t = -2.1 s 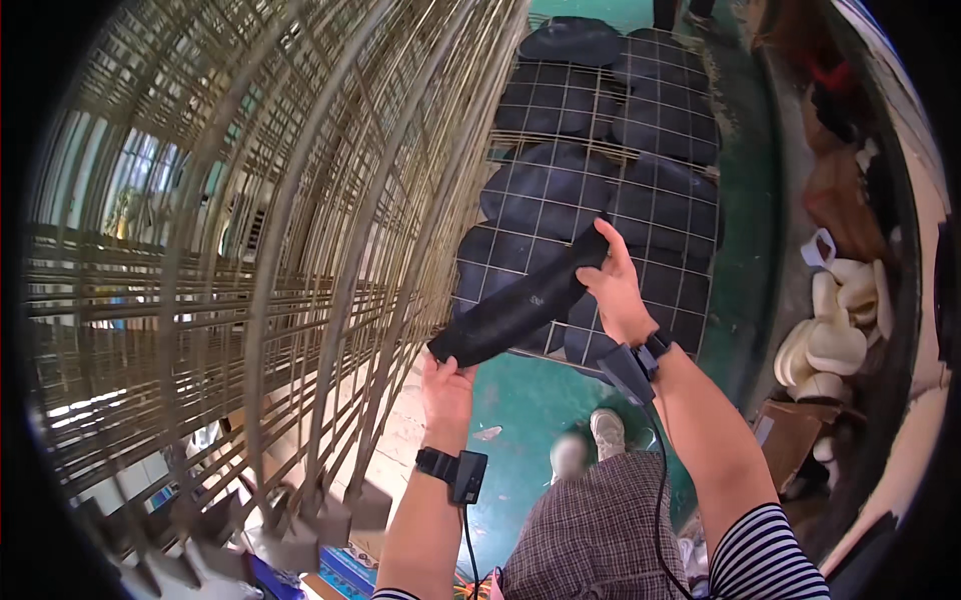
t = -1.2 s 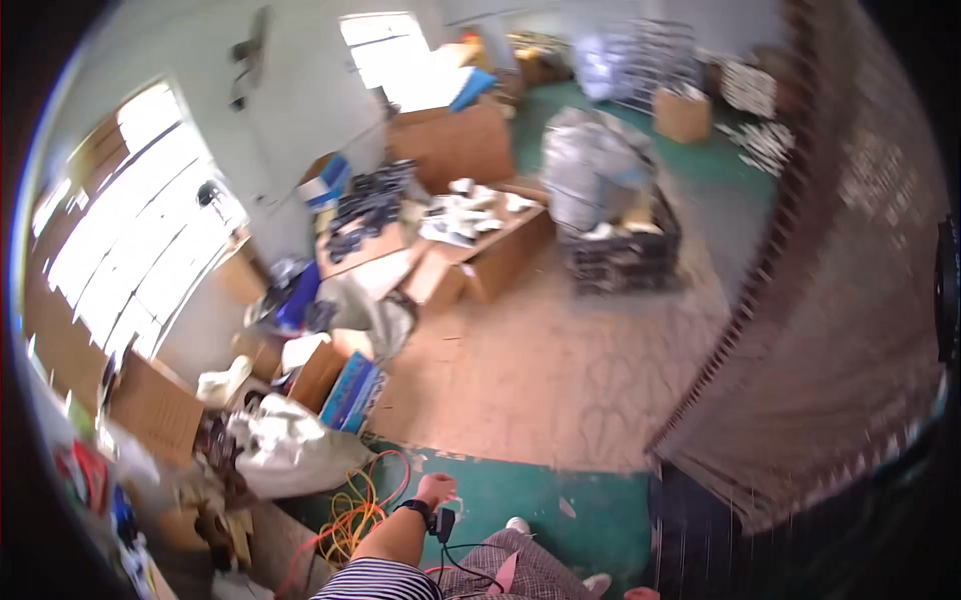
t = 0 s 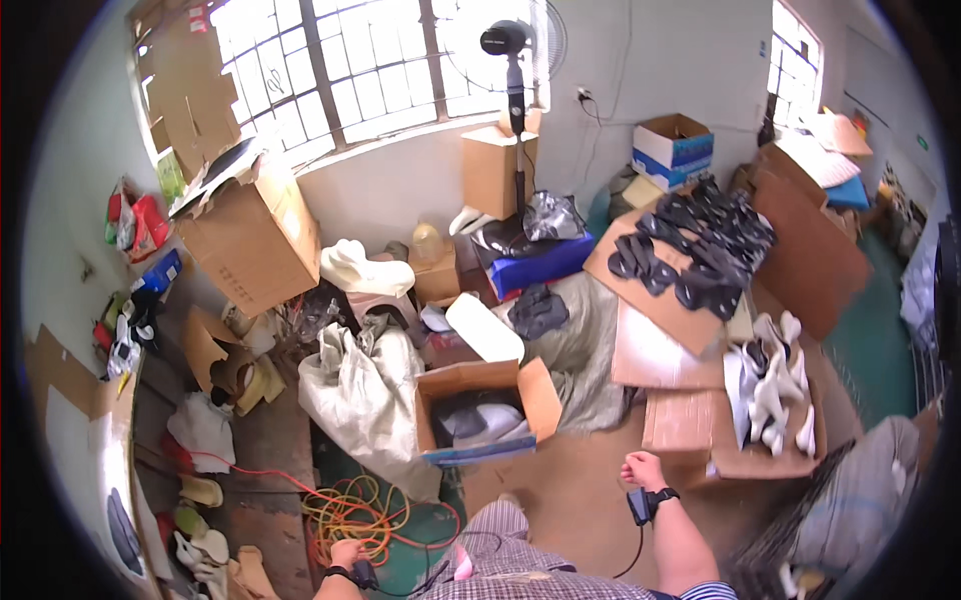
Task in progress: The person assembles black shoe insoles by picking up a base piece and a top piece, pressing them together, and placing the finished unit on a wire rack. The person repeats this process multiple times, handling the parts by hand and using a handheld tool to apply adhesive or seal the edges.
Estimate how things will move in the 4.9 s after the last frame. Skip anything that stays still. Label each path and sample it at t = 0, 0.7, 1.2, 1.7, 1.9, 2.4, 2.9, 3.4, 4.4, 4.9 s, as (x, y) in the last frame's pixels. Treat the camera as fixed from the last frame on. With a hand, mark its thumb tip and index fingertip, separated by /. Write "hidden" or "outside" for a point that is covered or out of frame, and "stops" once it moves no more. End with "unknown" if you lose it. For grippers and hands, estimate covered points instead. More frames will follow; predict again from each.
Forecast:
left hand: (358, 545)/(360, 544) (419, 455)/(416, 453) (514, 518)/(515, 520) (495, 461)/(497, 463) (485, 448)/(487, 452) (506, 490)/(508, 493) (485, 464)/(488, 464) (523, 539)/(520, 540) outside unknown
right hand: (626, 464)/(624, 466) (571, 225)/(571, 227) (529, 134)/(532, 132) unknown

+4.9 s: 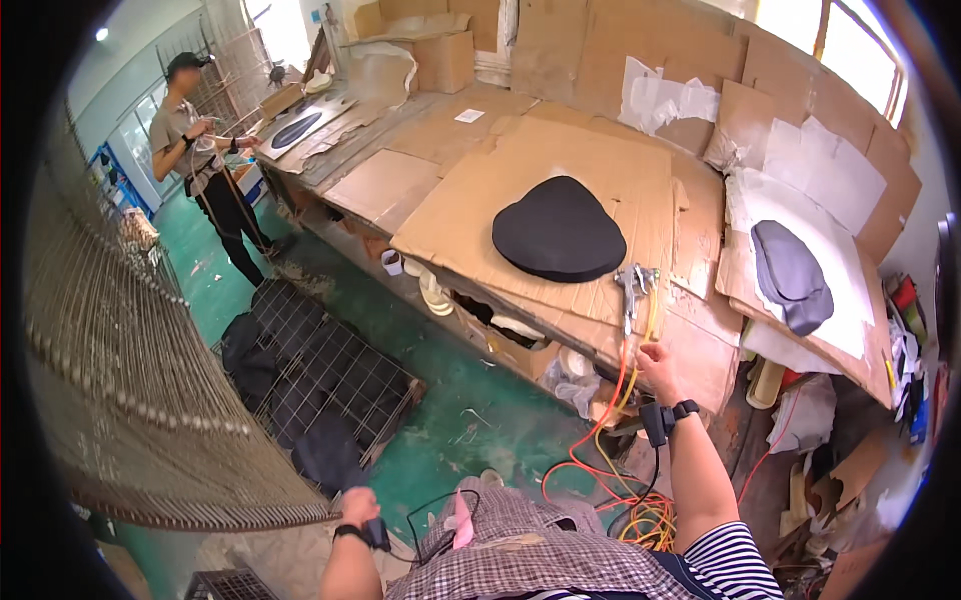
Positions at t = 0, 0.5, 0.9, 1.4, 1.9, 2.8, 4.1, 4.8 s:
metal spray gun with hoses: (635, 285) (627, 281) (671, 266) (660, 252) (649, 266) (632, 229) (681, 243) (696, 244)
left hand: (373, 501)/(375, 502) (417, 359)/(416, 357) (395, 362)/(397, 363) (405, 350)/(406, 352) (399, 358)/(402, 360) (409, 352)/(411, 354) (499, 271)/(490, 266) (506, 259)/(501, 261)
right hand: (634, 353)/(637, 348) (616, 311)/(632, 286) (662, 293)/(667, 274) (660, 283)/(667, 273) (643, 303)/(654, 284) (625, 262)/(640, 251) (677, 277)/(681, 263) (696, 271)/(697, 267)

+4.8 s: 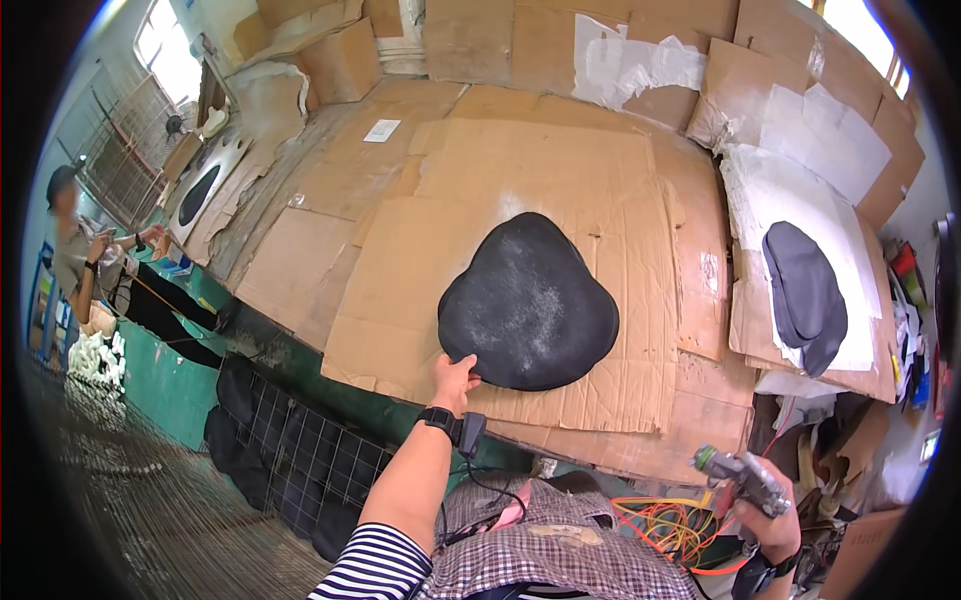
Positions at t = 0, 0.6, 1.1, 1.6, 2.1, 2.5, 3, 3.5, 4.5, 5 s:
metal spray gun with hoses: (748, 478) (752, 457) (755, 480) (768, 514) (723, 475) (743, 512) (753, 482) (729, 510) (707, 520) (636, 446)
black fabric seat-shaped piece: (527, 304) (529, 304) (406, 325) (350, 373) (334, 388) (349, 387) (354, 386) (358, 382) (356, 397) (331, 458)
left hand: (472, 355)/(466, 356) (475, 351)/(477, 356) (337, 297)/(336, 290) (276, 358)/(276, 348) (283, 368)/(274, 355) (287, 365)/(287, 355) (296, 371)/(289, 358) (299, 372)/(287, 353) (306, 385)/(295, 366) (312, 475)/(295, 464)
right hand: (737, 504)/(738, 453) (738, 487)/(739, 441) (742, 510)/(744, 459) (751, 540)/(768, 483) (702, 509)/(709, 456) (723, 533)/(740, 485) (726, 516)/(740, 460) (710, 542)/(722, 479) (693, 548)/(702, 495) (635, 475)/(635, 426)

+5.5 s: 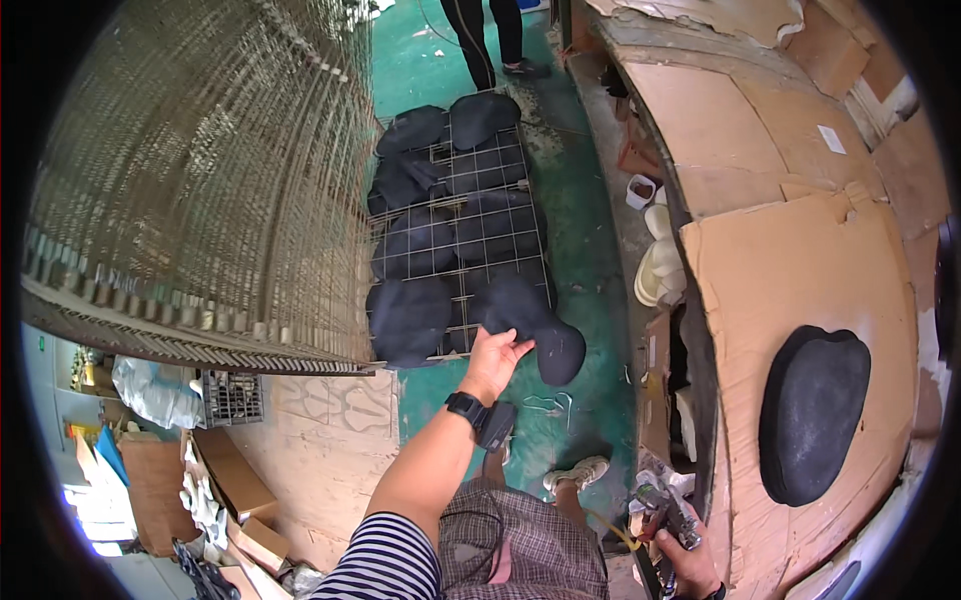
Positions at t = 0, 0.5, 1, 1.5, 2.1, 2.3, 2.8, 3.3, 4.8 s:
metal spray gun with hoses: (665, 510) (620, 491) (635, 497) hidden hidden outside hidden hidden hidden
black fabric seat-shaped piece: (526, 318) (510, 278) (507, 310) stops
black fabric seat-shaped piece: (817, 414) (817, 414) (817, 414) (817, 414) (817, 414) (817, 415) (887, 390) (870, 330) (792, 341)
left hand: (514, 331)/(506, 311) (499, 292)/(486, 270) (478, 384)/(465, 371) (604, 344)/(606, 342) (742, 350)/(741, 340) (762, 366)/(765, 351) (878, 290)/(882, 298) (777, 174)/(790, 181) (737, 212)/(752, 219)
right hand: (657, 534)/(661, 508) (607, 499)/(627, 487) (621, 511)/(633, 490) unknown

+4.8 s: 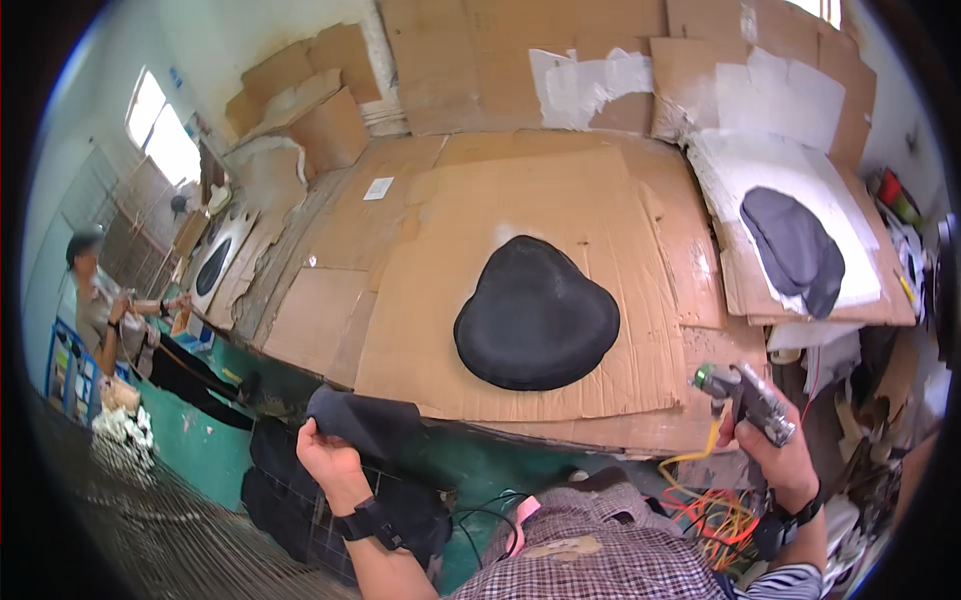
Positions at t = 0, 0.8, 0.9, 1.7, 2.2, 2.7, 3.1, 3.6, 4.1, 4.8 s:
metal spray gun with hoses: (751, 400) (740, 431) (741, 426) (766, 385) (569, 425) (442, 493) (412, 494) (428, 491) (578, 463) (588, 449)
black fabric seat-shaped piece: (365, 421) (377, 420) (376, 420) (364, 432) (382, 522) (353, 528) (306, 540) (323, 543) stops
black fabric seat-shaped piece: (535, 316) (535, 316) (535, 316) (535, 316) (535, 316) (535, 316) (535, 316) (535, 316) (535, 316) (423, 387)
left hand: (307, 419)/(314, 409) (309, 416)/(316, 407) (308, 416)/(315, 407) (318, 447)/(315, 447) (339, 543)/(333, 546) (328, 528)/(325, 531) (319, 556)/(311, 560) (366, 516)/(364, 516) (465, 367)/(460, 365) (385, 409)/(387, 402)
right hand: (736, 423)/(735, 380) (729, 460)/(727, 411) (729, 458)/(728, 408) (763, 412)/(750, 371) (574, 450)/(562, 412) (444, 509)/(439, 489) (415, 509)/(413, 490) (430, 510)/(426, 488) (574, 486)/(572, 457) (594, 471)/(587, 442)

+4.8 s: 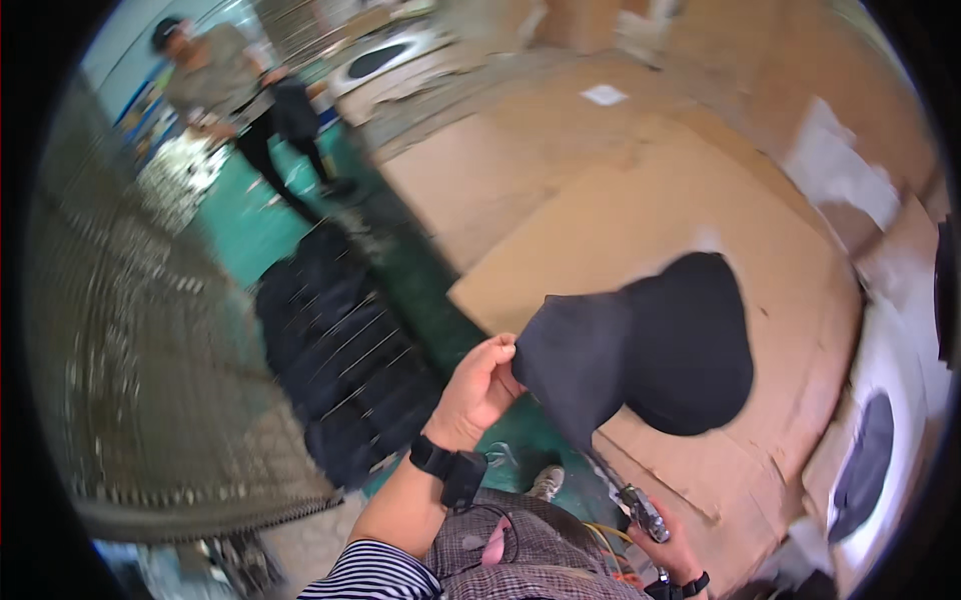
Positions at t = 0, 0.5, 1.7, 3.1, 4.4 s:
metal spray gun with hoses: (640, 510) (540, 477) (518, 454) (495, 438) (782, 543)
black fabric seat-shaped piece: (577, 360) (373, 342) (358, 327) (358, 327) hidden
left hand: (510, 346)/(520, 341) (334, 371)/(343, 358) (376, 379)/(376, 378) (327, 430)/(327, 431) (487, 339)/(491, 333)
right hand: (629, 535)/(643, 502) (535, 500)/(540, 466) (502, 469)/(519, 443) (490, 455)/(495, 429) (755, 561)/(778, 522)

